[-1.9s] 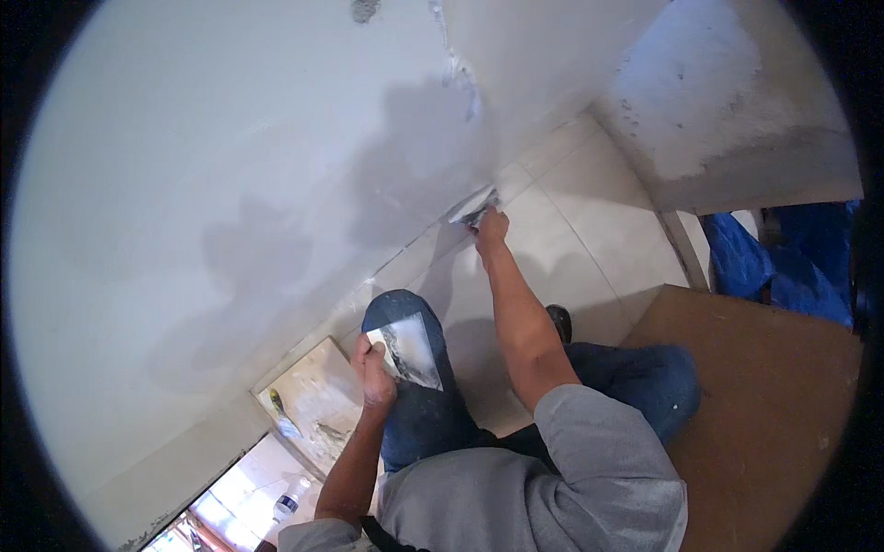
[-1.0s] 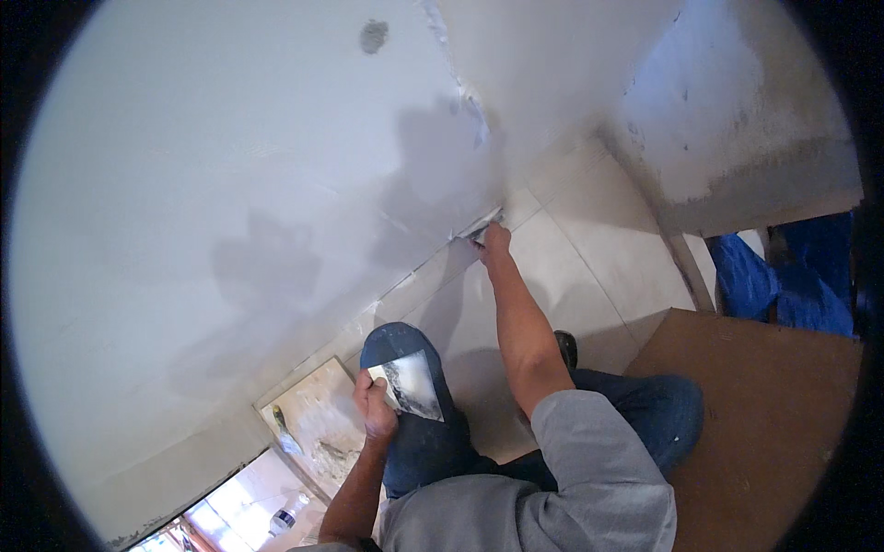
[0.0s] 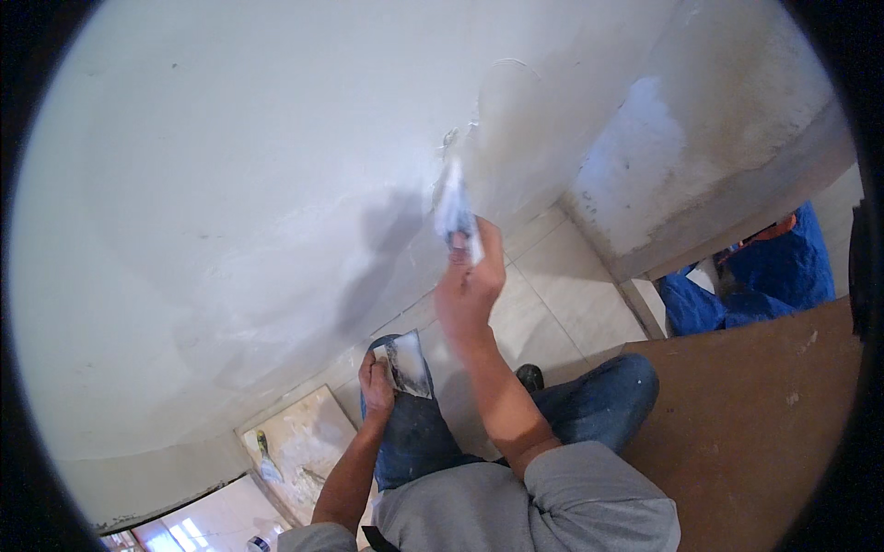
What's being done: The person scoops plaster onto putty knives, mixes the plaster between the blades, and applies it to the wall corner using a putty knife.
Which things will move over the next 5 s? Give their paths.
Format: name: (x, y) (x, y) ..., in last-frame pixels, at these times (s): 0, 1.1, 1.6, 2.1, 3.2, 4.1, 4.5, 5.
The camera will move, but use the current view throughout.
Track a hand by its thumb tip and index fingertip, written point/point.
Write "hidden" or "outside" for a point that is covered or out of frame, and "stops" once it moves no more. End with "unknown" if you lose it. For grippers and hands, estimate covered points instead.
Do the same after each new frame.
wide steel putty knife with cream grip: (405, 364) (443, 307) (425, 325) (430, 372) (430, 373) (428, 372) stops
wide steel putty knife with cream grip: (456, 214) (535, 279) (510, 292) (498, 46) (447, 201) (574, 165) (741, 89) (734, 163)
left hand: (383, 361)/(388, 353) (416, 310)/(425, 303) (401, 317)/(414, 307) (408, 364)/(415, 361) (410, 362)/(417, 357) (408, 361)/(415, 352) (397, 367)/(405, 358) (401, 368)/(409, 361)
right hand: (458, 238)/(466, 217) (554, 284)/(541, 274) (523, 282)/(515, 277) (545, 31)/(522, 12) (489, 185)/(454, 187) (600, 162)/(588, 146) (740, 114)/(738, 91) (746, 179)/(749, 172)

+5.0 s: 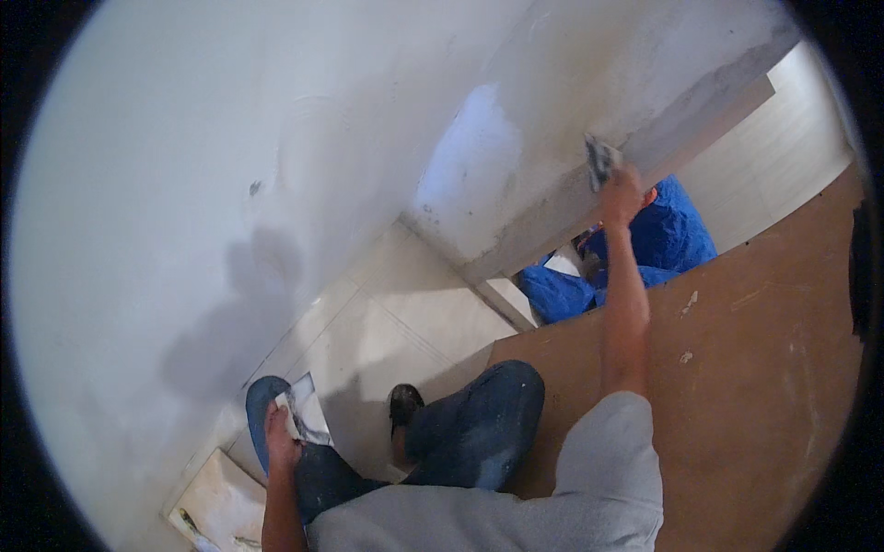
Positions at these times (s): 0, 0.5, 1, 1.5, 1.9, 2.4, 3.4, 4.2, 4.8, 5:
wide steel putty knife with cream grip: (304, 410) (310, 392) (305, 372) (311, 367) (273, 411) (270, 416) (251, 416) (252, 412) (261, 405) (284, 370)
wide steel putty knife with cream grip: (601, 161) (435, 270) (320, 355) (343, 384) (319, 344) (298, 339) (286, 333) (276, 329) (263, 348) (285, 415)
left hand: (283, 408)/(288, 399) (281, 387)/(284, 378) (300, 345)/(297, 342) (304, 339)/(300, 339) (252, 406)/(252, 406) (248, 415)/(249, 422) (229, 417)/(234, 413) (229, 413)/(234, 406) (246, 402)/(244, 396) (257, 398)/(275, 385)
right hand: (614, 176)/(617, 169) (456, 279)/(445, 269) (356, 362)/(338, 352) (352, 377)/(345, 372) (330, 339)/(326, 336) (299, 334)/(299, 334) (288, 345)/(290, 335) (275, 317)/(271, 322) (276, 377)/(268, 351) (318, 425)/(290, 414)

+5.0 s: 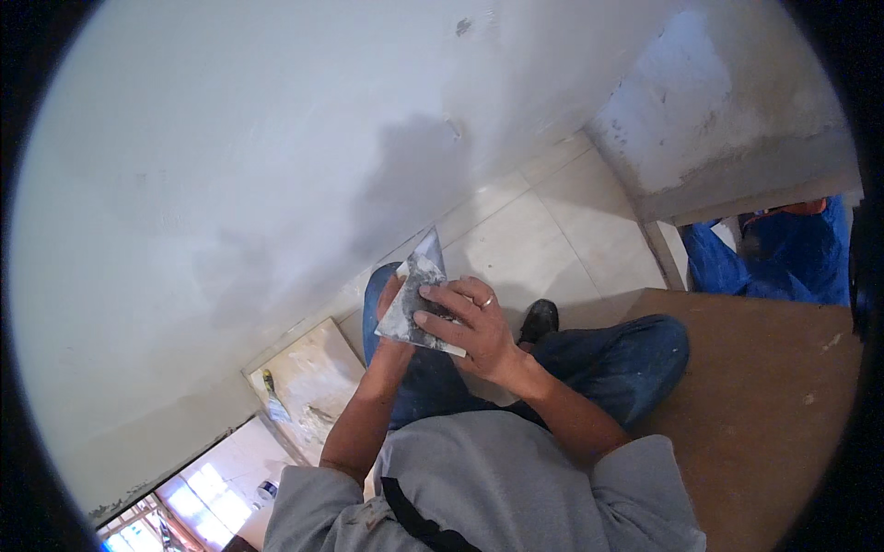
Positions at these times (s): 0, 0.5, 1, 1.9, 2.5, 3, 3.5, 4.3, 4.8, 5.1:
wide steel putty knife with cream grip: (428, 255) (410, 242) (422, 272) (405, 289) (409, 273) (424, 265) (386, 274) (400, 263) (414, 265) (411, 266)
wide steel putty knife with cream grip: (418, 306) (517, 269) (499, 246) (474, 205) (445, 116) (438, 194) (446, 215) (337, 85) (396, 26) (423, 163)
left hand: (388, 280)/(413, 270) (373, 255)/(383, 246) (406, 284)/(412, 273) (380, 289)/(387, 286) (391, 270)/(398, 267) (412, 263)/(418, 259) (358, 282)/(359, 276) (375, 269)/(379, 264) (391, 264)/(395, 257) (389, 264)/(396, 261)
right hand: (451, 325)/(425, 307) (549, 260)/(530, 252) (525, 249)/(507, 242) (481, 200)/(481, 203) (432, 111)/(435, 123) (428, 206)/(445, 171) (453, 209)/(446, 208) (385, 44)/(358, 44) (374, 73)/(419, 20) (420, 184)/(425, 167)

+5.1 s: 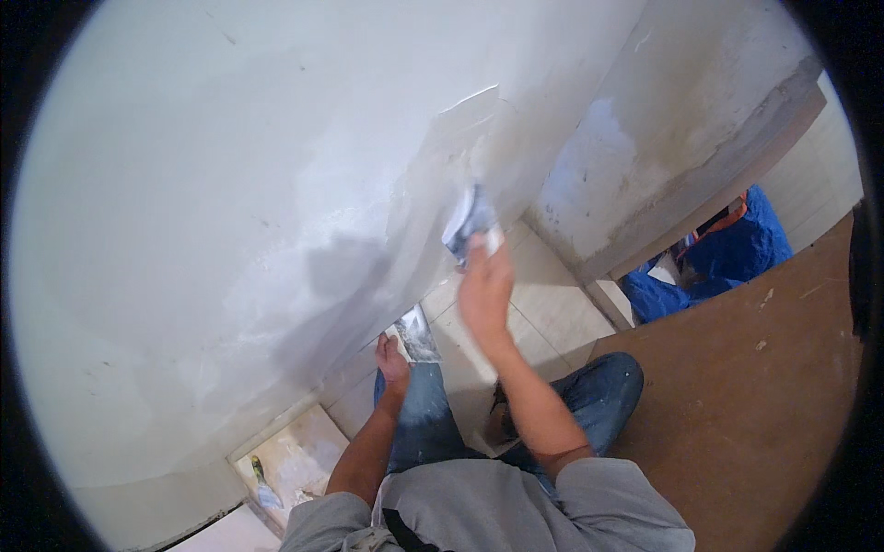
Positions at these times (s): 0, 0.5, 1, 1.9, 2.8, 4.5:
wide steel putty knife with cream grip: (413, 337) (416, 334) (419, 332) (410, 336) (415, 334) (405, 497)
wide steel putty knife with cream grip: (471, 226) (498, 88) outside outside outside (519, 225)
left hand: (393, 336)/(398, 333) (394, 334)/(400, 335) (398, 333)/(403, 337) (388, 338)/(389, 336) (393, 335)/(398, 340) (409, 508)/(412, 508)
right hand: (472, 240)/(468, 231) (533, 61)/(503, 57) outside outside outside (533, 215)/(523, 213)

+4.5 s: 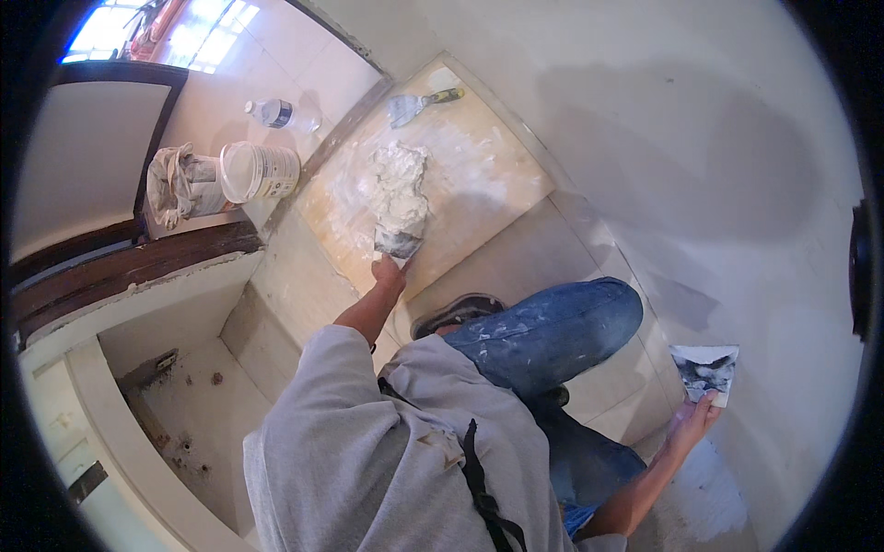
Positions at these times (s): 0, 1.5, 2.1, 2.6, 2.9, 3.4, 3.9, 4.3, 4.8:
wide steel putty knife with cream grip: (398, 240) (502, 211) (396, 140) (405, 158) (461, 190) (587, 236) (668, 376) (694, 382) (653, 338)
wide steel putty knife with cream grip: (706, 373) (553, 205) (514, 201) (491, 204) (546, 248) (659, 384) (700, 469) (715, 473) (690, 401)
left hand: (385, 245)/(384, 247) (442, 213)/(450, 213) (360, 150)/(369, 147) (394, 150)/(408, 155) (461, 187)/(461, 199) (593, 217)/(612, 247) (664, 360)/(671, 343) (689, 374)/(692, 372) (658, 337)/(667, 336)
right hand: (714, 390)/(714, 377) (567, 217)/(547, 194) (565, 213)/(533, 189) (545, 202)/(503, 190) (584, 259)/(552, 234) (681, 425)/(682, 373) (674, 506)/(693, 463) (675, 501)/(707, 488) (637, 426)/(691, 424)

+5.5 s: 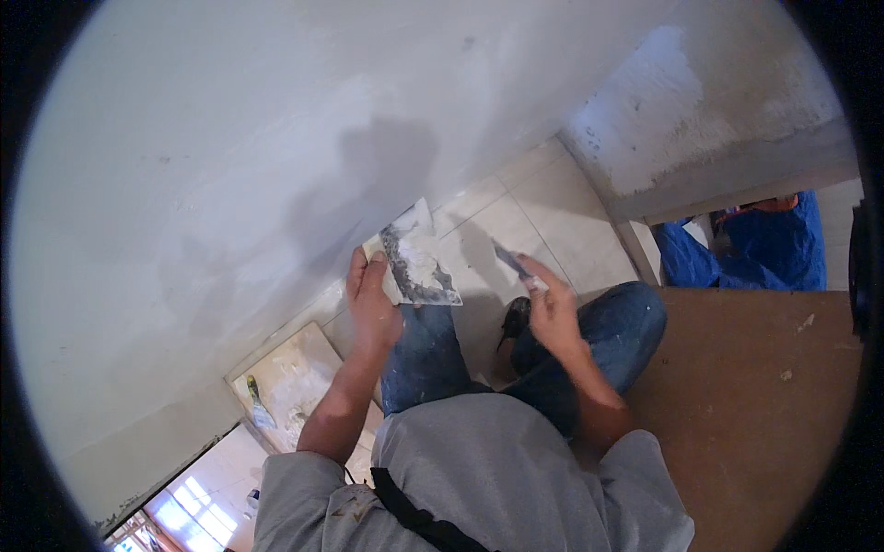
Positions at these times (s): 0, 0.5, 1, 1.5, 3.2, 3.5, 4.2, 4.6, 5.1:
wide steel putty knife with cream grip: (412, 258) (448, 262) (477, 264) (494, 250) (246, 425) (228, 439) (257, 381) (280, 365) (293, 373)
wide steel putty knife with cream grip: (517, 266) (523, 240) (573, 288) (559, 310) (259, 251) (476, 130) (709, 1) hidden hidden
left hand: (383, 262)/(389, 244) (432, 224)/(450, 218) (446, 224)/(465, 210) (454, 218)/(473, 216) (239, 430)/(238, 419) (220, 446)/(218, 432) (241, 389)/(241, 368) (257, 370)/(265, 347) (272, 378)/(279, 355)
right hand: (528, 288)/(517, 259) (560, 274)/(527, 261) (620, 330)/(572, 326) (615, 361)/(559, 338) (285, 310)/(271, 257) (508, 163)/(486, 125) (737, 30)/(739, 18) unknown

